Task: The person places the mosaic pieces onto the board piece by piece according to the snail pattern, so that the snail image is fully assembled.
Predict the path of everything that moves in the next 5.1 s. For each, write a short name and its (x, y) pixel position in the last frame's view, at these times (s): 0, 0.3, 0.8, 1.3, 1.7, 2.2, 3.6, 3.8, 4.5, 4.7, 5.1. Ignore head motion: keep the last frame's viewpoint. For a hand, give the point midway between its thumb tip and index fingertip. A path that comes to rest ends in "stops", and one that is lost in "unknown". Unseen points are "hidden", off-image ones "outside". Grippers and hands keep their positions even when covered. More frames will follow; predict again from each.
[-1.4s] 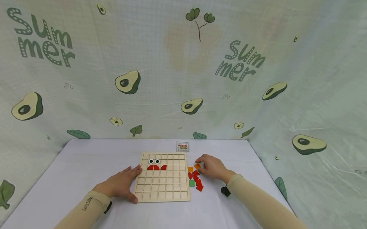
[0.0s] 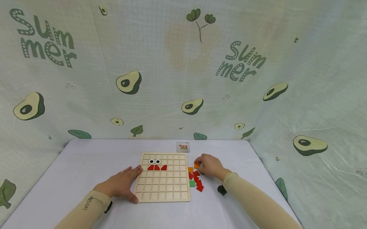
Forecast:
orange square tile: (197, 165) (198, 165) (197, 164) (180, 163) (170, 168) stops
right hand: (197, 169) (199, 168) (197, 167) (180, 166) (171, 170) (170, 169) (206, 174) (207, 175) (197, 177) stops

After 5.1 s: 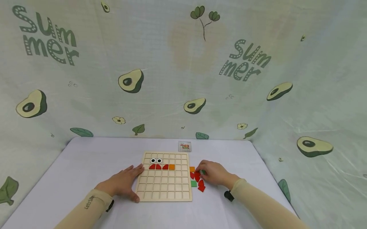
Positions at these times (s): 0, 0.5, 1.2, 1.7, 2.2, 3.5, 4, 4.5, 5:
red quarter-circle tile: (197, 174) (199, 173) (199, 171) (198, 172) (200, 170) (199, 167) (181, 166) (178, 167) (178, 168)
right hand: (200, 176) (199, 177) (201, 172) (200, 175) (199, 175) (198, 171) (180, 169) (176, 170) (183, 170)

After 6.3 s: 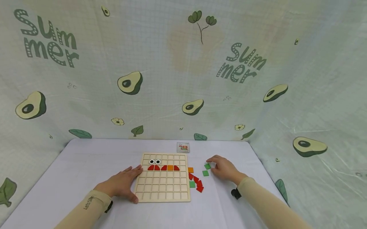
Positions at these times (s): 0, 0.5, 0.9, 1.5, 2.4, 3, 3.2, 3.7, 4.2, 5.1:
green square tile: (208, 166) (207, 167) (206, 167) (208, 168) (174, 167) (156, 174) stops
right hand: (210, 169) (208, 170) (208, 171) (209, 171) (174, 170) (157, 176) (157, 176) (175, 174) (203, 176) (196, 180)

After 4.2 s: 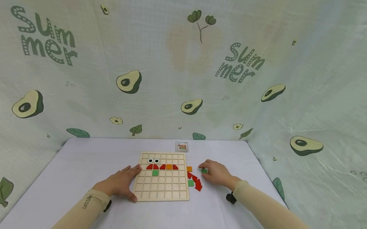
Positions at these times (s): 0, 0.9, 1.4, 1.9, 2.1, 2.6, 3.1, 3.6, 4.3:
red quarter-circle tile: (194, 179) (194, 178) (195, 174) (196, 173) (195, 174) (198, 172) (196, 169) (176, 166) (163, 172)
right hand: (201, 175) (195, 179) (194, 178) (196, 178) (196, 178) (198, 176) (195, 173) (175, 170) (162, 175)

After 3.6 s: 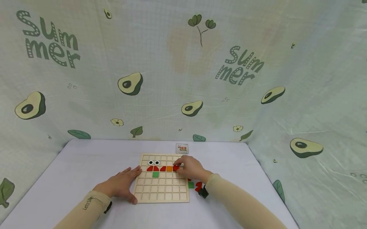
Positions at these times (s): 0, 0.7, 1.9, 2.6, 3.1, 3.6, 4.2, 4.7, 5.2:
red quarter-circle tile: (176, 168) (163, 174) stops
orange square tile: (190, 171) (190, 171) (190, 171) (189, 171) (190, 171) (192, 170) (192, 169) (175, 170) (169, 175)
right hand: (176, 171) (163, 177) (203, 175) (191, 173) (190, 173) (193, 172) (191, 171) (176, 173) (170, 176)

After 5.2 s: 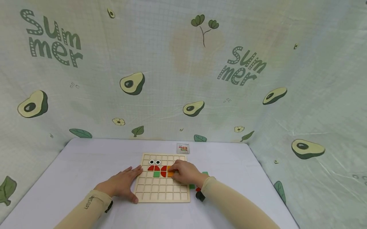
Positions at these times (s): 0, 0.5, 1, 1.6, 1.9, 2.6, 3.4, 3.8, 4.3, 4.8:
red quarter-circle tile: (200, 184) (200, 184) (200, 184) (200, 184) (200, 184) (199, 182) (196, 177) stops
right hand: (171, 176) (173, 176) (174, 176) (200, 173) (205, 176) (200, 184) (197, 180) stops

